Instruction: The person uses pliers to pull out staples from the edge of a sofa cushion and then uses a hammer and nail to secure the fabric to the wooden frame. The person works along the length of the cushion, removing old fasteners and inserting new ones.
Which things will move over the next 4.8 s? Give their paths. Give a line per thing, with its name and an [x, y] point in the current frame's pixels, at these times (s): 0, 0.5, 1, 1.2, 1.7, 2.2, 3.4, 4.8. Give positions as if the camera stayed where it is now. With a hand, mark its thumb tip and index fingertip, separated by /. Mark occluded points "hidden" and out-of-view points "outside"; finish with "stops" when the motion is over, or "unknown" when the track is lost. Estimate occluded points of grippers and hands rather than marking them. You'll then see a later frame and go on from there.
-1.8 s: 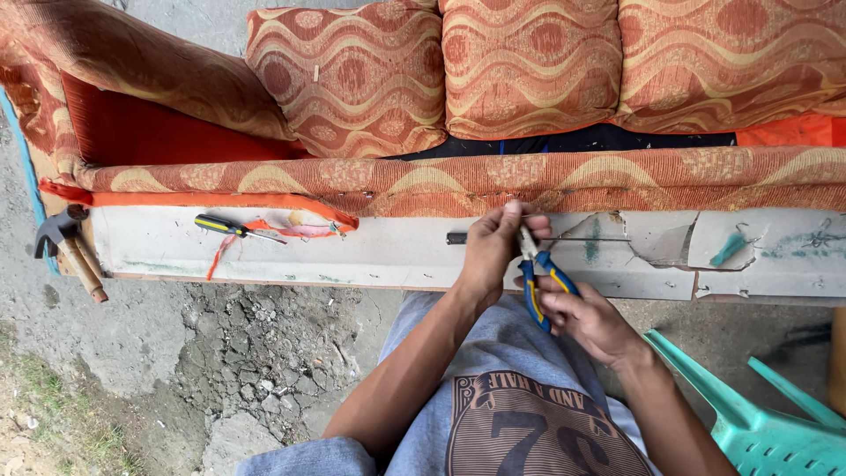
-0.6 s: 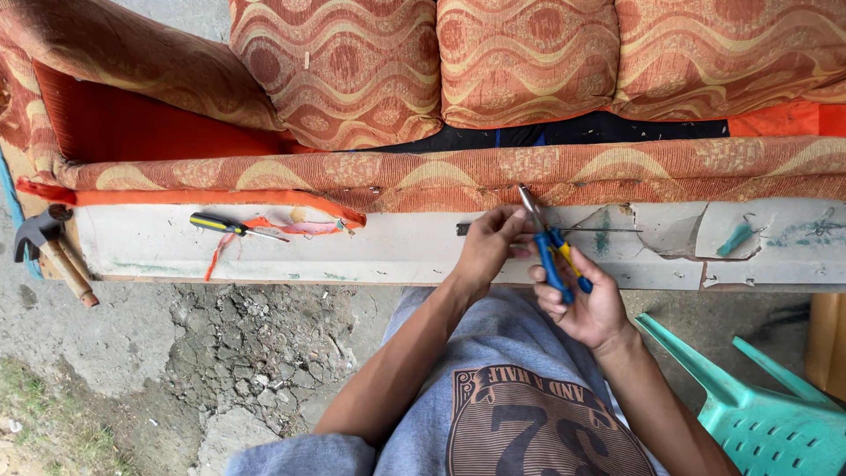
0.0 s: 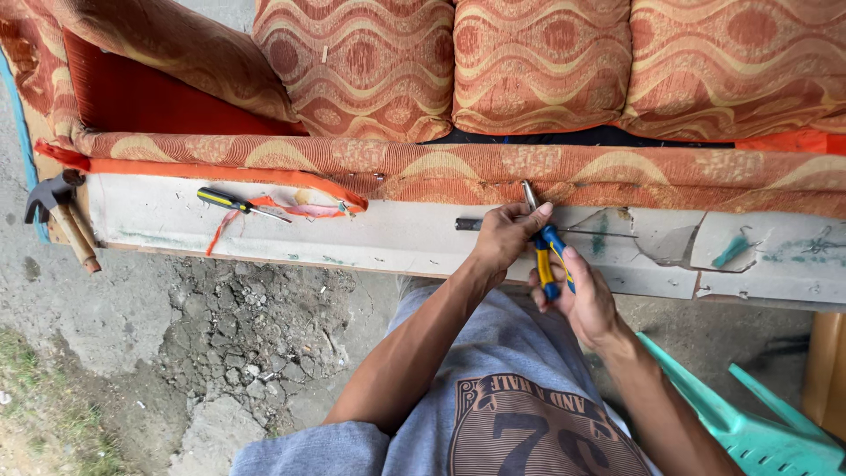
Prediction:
blue and yellow needle-nose pliers: [543, 234] [560, 256] [540, 262] [516, 254] [496, 250] [502, 241] [502, 240] [494, 249]
left hand: [548, 206]/[545, 219] [560, 240]/[553, 242] [448, 187]/[457, 195] [433, 228]/[439, 231] [472, 255]/[479, 258] [488, 253]/[488, 252] [514, 219]/[505, 220] [482, 240]/[487, 246]
right hand: [573, 250]/[536, 254] [588, 291]/[548, 287] [539, 287]/[536, 300] [518, 278]/[514, 295] [495, 275]/[486, 284] [506, 258]/[491, 263] [518, 265]/[478, 268] [497, 277]/[485, 290]

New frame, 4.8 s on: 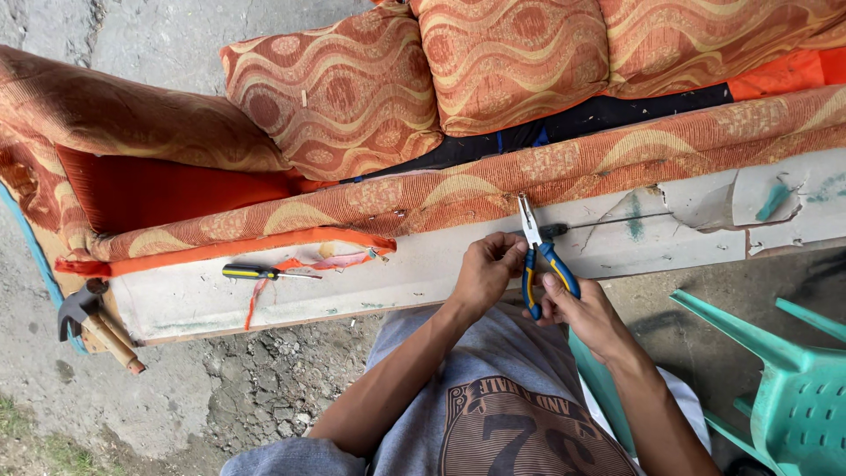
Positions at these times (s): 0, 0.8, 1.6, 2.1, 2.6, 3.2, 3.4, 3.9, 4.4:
blue and yellow needle-nose pliers: [538, 250] [534, 242] [532, 246] [530, 246] [529, 246] [553, 274] [525, 288] [522, 256] [523, 258]
left hand: [523, 244]/[529, 248] [519, 238]/[522, 242] [534, 217]/[539, 232] [531, 221]/[539, 230] [530, 225]/[531, 235] [553, 242]/[544, 246] [505, 224]/[516, 231] [422, 162]/[390, 129] [488, 239]/[494, 211]
right hand: [549, 277]/[538, 293] [550, 265]/[529, 270] [545, 272]/[527, 269] [552, 269]/[514, 266] [532, 278]/[502, 281] [590, 304]/[531, 310] [535, 322]/[517, 313] [533, 287]/[521, 290] [536, 290]/[520, 288]

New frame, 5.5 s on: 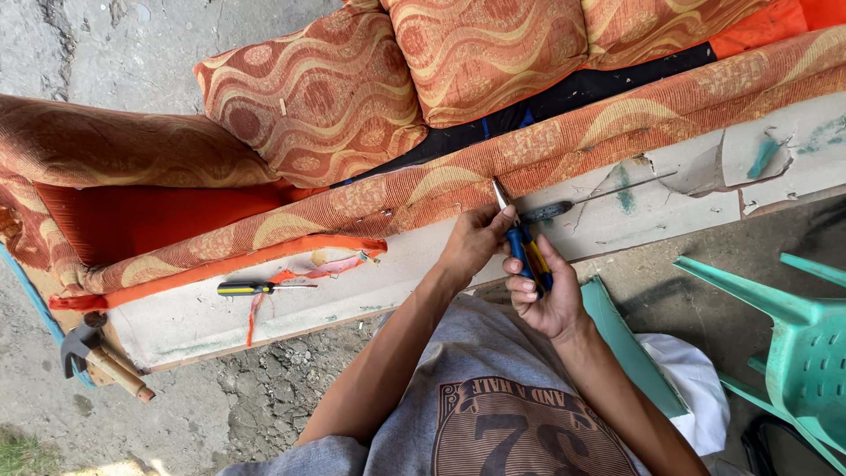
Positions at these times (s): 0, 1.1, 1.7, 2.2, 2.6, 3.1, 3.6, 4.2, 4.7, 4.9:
blue and yellow needle-nose pliers: [514, 230] [513, 235] [505, 231] [494, 240] [486, 245] [529, 246] [522, 231] stops
left hand: [512, 206]/[520, 221] [492, 210]/[502, 224] [504, 216]/[503, 221] [494, 209]/[503, 221] [496, 190]/[505, 200] [471, 195]/[467, 138] [476, 185]/[464, 134] stops
right hand: [544, 236]/[510, 248] [538, 242]/[498, 244] [520, 242]/[503, 259] [479, 289]/[504, 254] [476, 281]/[463, 265] [528, 273]/[538, 272] [527, 257]/[541, 249] [539, 249]/[549, 240] [552, 247]/[558, 238] [536, 255]/[546, 241]

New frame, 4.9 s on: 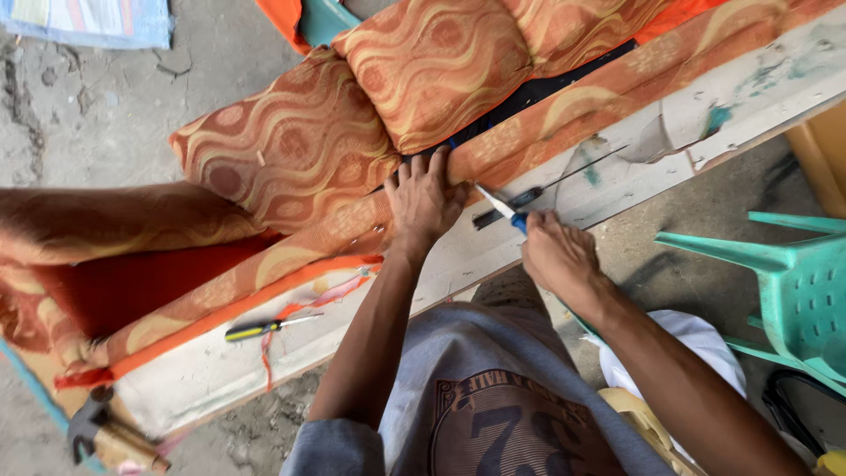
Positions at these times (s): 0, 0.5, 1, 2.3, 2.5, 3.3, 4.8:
blue and yellow needle-nose pliers: [517, 219] [489, 233] [480, 225] [489, 238] [489, 234] [502, 225] [496, 237]
left hand: [465, 188]/[442, 145] [456, 193]/[433, 147] [455, 187]/[430, 144] [463, 209]/[460, 153] [463, 200]/[461, 168] [469, 194]/[466, 173] [471, 192]/[464, 172]
right hand: [531, 241]/[538, 227] [493, 250]/[483, 253] [480, 240]/[468, 243] [485, 262]/[478, 258] [490, 265]/[484, 261] [500, 251]/[482, 238] [492, 248]/[473, 242]

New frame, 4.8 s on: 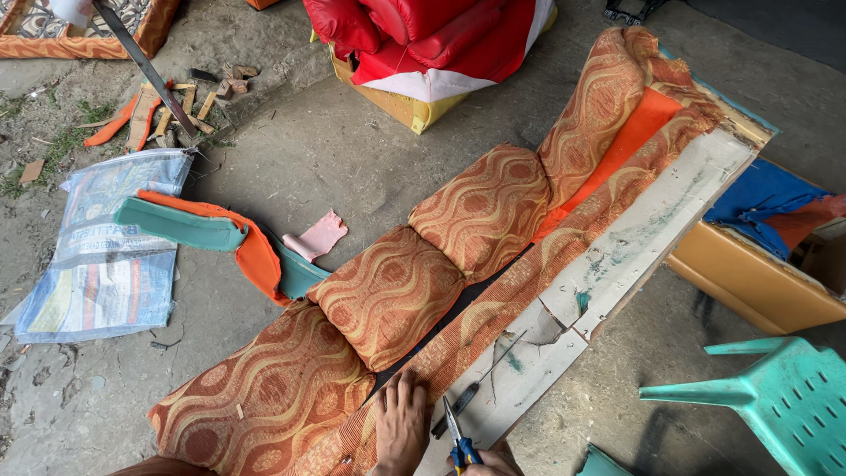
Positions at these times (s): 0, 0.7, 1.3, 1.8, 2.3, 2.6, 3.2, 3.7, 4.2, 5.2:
blue and yellow needle-nose pliers: [461, 444] [460, 449] [462, 446] [465, 392] [460, 395] [449, 387] [440, 377] [457, 384] [460, 391] [460, 428]
left hand: [428, 406]/[418, 390] [427, 409]/[418, 393] [415, 402]/[413, 383] [427, 411]/[416, 377] [426, 393]/[423, 387] [431, 397]/[421, 389] [422, 419]/[417, 378] [420, 403]/[415, 399] [428, 390]/[424, 395] [419, 374]/[412, 378]
right hand: [460, 458]/[443, 455] [460, 462]/[443, 461] [467, 475]/[446, 463] [469, 416]/[456, 406] [460, 420]/[448, 409] [443, 408]/[432, 392] [437, 403]/[425, 381] [453, 409]/[442, 386] [458, 414]/[445, 396] [470, 455]/[450, 446]

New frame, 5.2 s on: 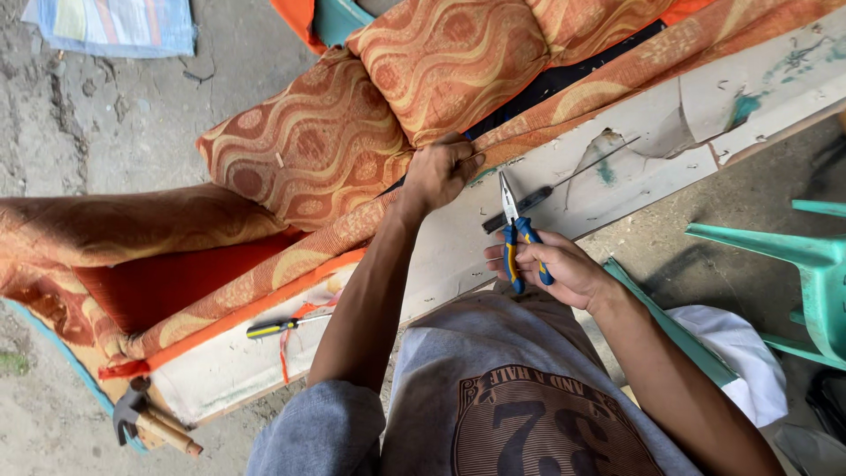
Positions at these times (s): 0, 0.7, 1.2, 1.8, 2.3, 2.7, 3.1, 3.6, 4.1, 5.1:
blue and yellow needle-nose pliers: [516, 226] [506, 234] [536, 210] [527, 200] [516, 209] [499, 228] [523, 242] [560, 264] [531, 254] [451, 253]
left hand: [482, 157]/[472, 161] [484, 161]/[462, 173] [485, 163]/[462, 173] [483, 164]/[462, 174] [479, 164]/[456, 174] [484, 160]/[457, 172] [487, 157]/[456, 168] [488, 199]/[488, 190] [452, 267]/[452, 255] [387, 275]/[383, 267]
right hand: [520, 254]/[499, 240] [513, 262]/[490, 247] [560, 235]/[562, 199] [547, 216]/[538, 173] [515, 228]/[522, 225] [512, 222]/[489, 235] [539, 239]/[517, 248] [559, 278]/[554, 274] [527, 272]/[527, 267] [450, 266]/[453, 273]

